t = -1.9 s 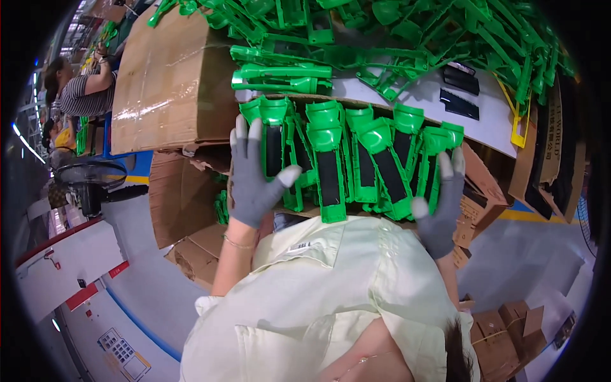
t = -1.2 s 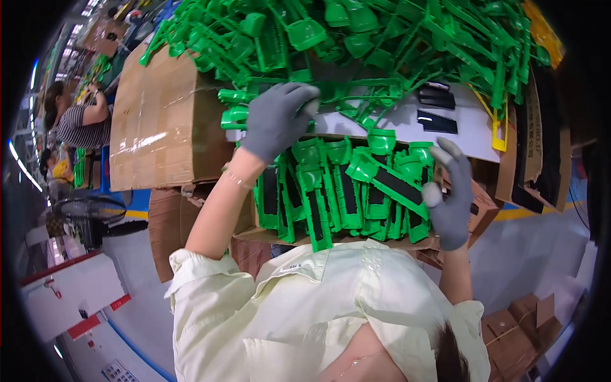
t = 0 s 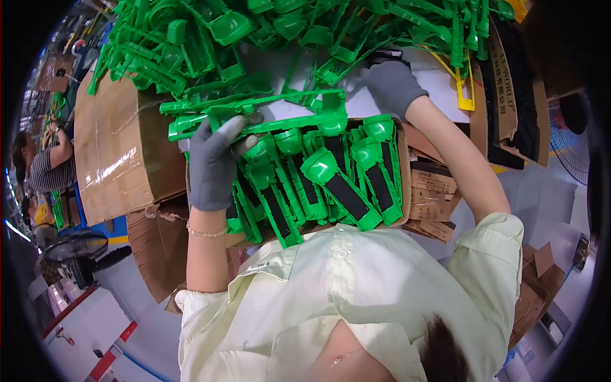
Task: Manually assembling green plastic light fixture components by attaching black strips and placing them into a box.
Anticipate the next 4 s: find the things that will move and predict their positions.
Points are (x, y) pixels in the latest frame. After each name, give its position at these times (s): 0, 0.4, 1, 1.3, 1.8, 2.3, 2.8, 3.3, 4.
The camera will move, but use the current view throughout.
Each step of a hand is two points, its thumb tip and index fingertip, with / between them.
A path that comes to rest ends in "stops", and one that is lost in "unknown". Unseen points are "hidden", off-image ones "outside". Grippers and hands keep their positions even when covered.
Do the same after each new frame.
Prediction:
green plastic housing: (272, 113) (287, 128) (322, 156) (331, 160) (318, 192) (304, 193) (301, 176) stops
black strip: (404, 89) (414, 87) (350, 147) (350, 155) (333, 174) (314, 195) (302, 179) stops
green plastic housing: hidden hidden hidden hidden hidden hidden hidden (359, 20) outside
left hand: (234, 124)/(236, 106) (262, 144)/(266, 125) (297, 161)/(305, 139) (308, 165)/(314, 144) (303, 193)/(307, 176) (277, 189)/(278, 174) (284, 125)/(277, 99) (354, 15)/(353, 8) outside
right hand: (379, 91)/(371, 82) (440, 73)/(435, 60) (379, 136)/(369, 123) (372, 142)/(366, 130) (360, 185)/(365, 168) (355, 198)/(363, 185) (355, 178)/(372, 183) (400, 120)/(411, 125) (360, 9)/outside

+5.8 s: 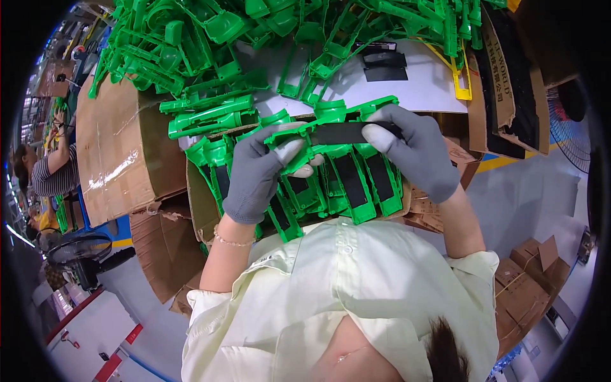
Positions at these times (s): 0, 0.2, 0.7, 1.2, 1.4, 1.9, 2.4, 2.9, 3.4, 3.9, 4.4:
green plastic housing: (331, 132) (335, 139) (333, 148) (349, 208) (358, 207) (182, 210) (199, 199) stops
black strip: (351, 133) (350, 138) (342, 154) (266, 182) (240, 193) (189, 215) (201, 204) stops
green plastic housing: (227, 86) (227, 86) (227, 86) (227, 86) (227, 86) (227, 86) (241, 80) (253, 74) (218, 71) (278, 133) (321, 145)
black strip: hidden hidden hidden hidden hidden hidden (382, 73) (382, 73) (384, 78) (366, 110) (331, 144)
left hand: (294, 142)/(302, 123) (302, 145)/(309, 129) (317, 158)/(318, 144) (338, 210)/(340, 200) (338, 209)/(338, 192) (179, 195)/(172, 174) (242, 92)/(241, 85) (270, 76)/(275, 63) (223, 96)/(233, 48) (247, 151)/(252, 131) (293, 155)/(296, 136)
right hand: (371, 134)/(373, 127) (367, 136)/(374, 126) (358, 154)/(370, 145) (376, 215)/(380, 206) (376, 212)/(383, 209) (361, 197)/(362, 158) (395, 123)/(394, 107) (402, 80)/(402, 69) (401, 86)/(400, 69) (390, 107)/(385, 94) (350, 139)/(355, 124)

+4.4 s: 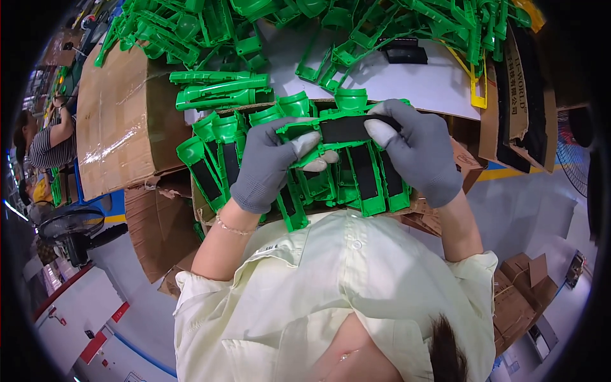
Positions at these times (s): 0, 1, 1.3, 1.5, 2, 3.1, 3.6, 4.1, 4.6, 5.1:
green plastic housing: (341, 130) (160, 179) (196, 178) (199, 170) stops
black strip: (355, 129) (172, 172) (203, 184) (205, 177) stops
green plastic housing: (218, 78) (218, 78) (218, 78) (218, 78) (218, 76) (298, 108) (320, 114) (343, 133) (338, 130) (321, 180)
black strip: hidden hidden hidden hidden (403, 55) (416, 69) (439, 57) (356, 133) (354, 134) (263, 162)
left hand: (311, 136)/(315, 118) (156, 169)/(153, 154) (186, 162)/(181, 142) (195, 101)/(197, 84) (215, 81)/(231, 68) (254, 121)/(261, 97) (285, 129)/(292, 111) (312, 139)/(319, 119) (324, 145)/(326, 129) (305, 185)/(306, 168)
right hand: (371, 128)/(377, 113) (363, 168)/(363, 128) (379, 149)/(381, 115) (408, 114)/(410, 96) (422, 78)/(425, 67) (425, 84)/(427, 68) (438, 78)/(440, 73) (377, 131)/(379, 119) (379, 134)/(387, 117) (357, 174)/(360, 163)

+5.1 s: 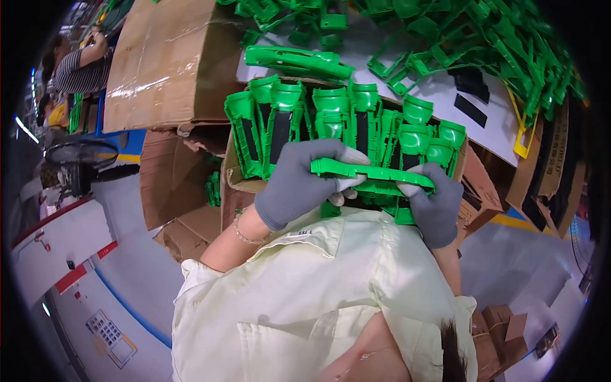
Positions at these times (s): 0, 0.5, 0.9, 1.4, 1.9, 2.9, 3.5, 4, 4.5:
green plastic housing: (372, 177) (233, 140) (245, 129) stops
black strip: (320, 141) (236, 147) (245, 140) (245, 140) (245, 140) (245, 140) (245, 140) (245, 140) hidden
green plastic housing: (298, 62) (298, 62) (300, 64) (319, 54) (395, 120) (406, 137) (407, 140) (399, 143) (321, 172)
black strip: (470, 110) (470, 110) (470, 110) (465, 110) (506, 92) (423, 144) (421, 146) (412, 151) hidden
left hand: (357, 176)/(361, 160) (224, 125)/(219, 107) (277, 66)/(283, 43) (297, 44)/(327, 59) (374, 165)/(376, 77) (374, 134)/(385, 120) (379, 142)/(390, 126) (389, 154)/(394, 138) (288, 170)/(297, 148)
right hand: (403, 181)/(409, 171) (427, 162)/(438, 128) (479, 134)/(484, 119) (483, 119)/(489, 108) (498, 113)/(495, 103) (449, 152)/(450, 145) (448, 149)/(450, 145) (440, 152)/(447, 147) (384, 189)/(385, 165)

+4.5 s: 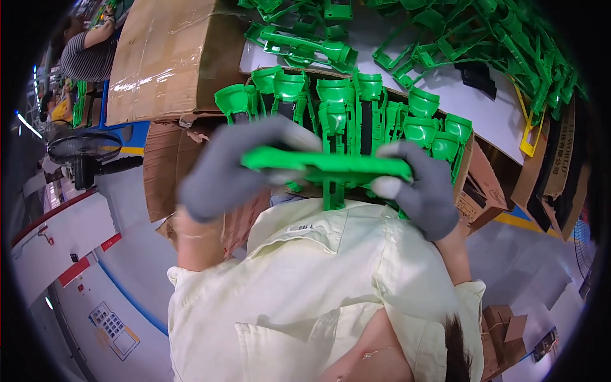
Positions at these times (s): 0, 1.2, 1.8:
green plastic housing: (304, 46) (311, 49) (314, 71)
black strip: (479, 82) (476, 83) (512, 127)
left hand: (293, 162)/(303, 139) (324, 53)/(316, 35) (259, 89)/(273, 64)
right hand: (390, 183)/(391, 159) (474, 88)/(480, 72) (511, 116)/(512, 103)

